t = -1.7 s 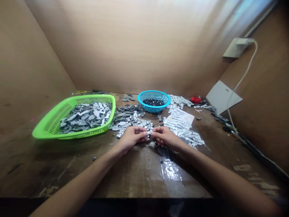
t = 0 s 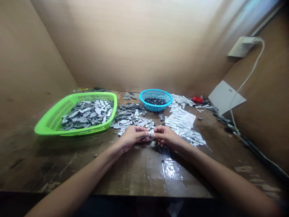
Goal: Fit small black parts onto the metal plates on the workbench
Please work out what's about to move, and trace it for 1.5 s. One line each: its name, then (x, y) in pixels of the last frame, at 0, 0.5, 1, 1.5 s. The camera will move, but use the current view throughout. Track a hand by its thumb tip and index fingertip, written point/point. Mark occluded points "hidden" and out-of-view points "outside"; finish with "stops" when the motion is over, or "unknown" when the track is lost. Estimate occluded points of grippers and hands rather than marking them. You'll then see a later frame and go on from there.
right hand: (153, 135)/(153, 136) (154, 133)/(156, 137) (155, 131)/(152, 129) (155, 130)/(154, 131)

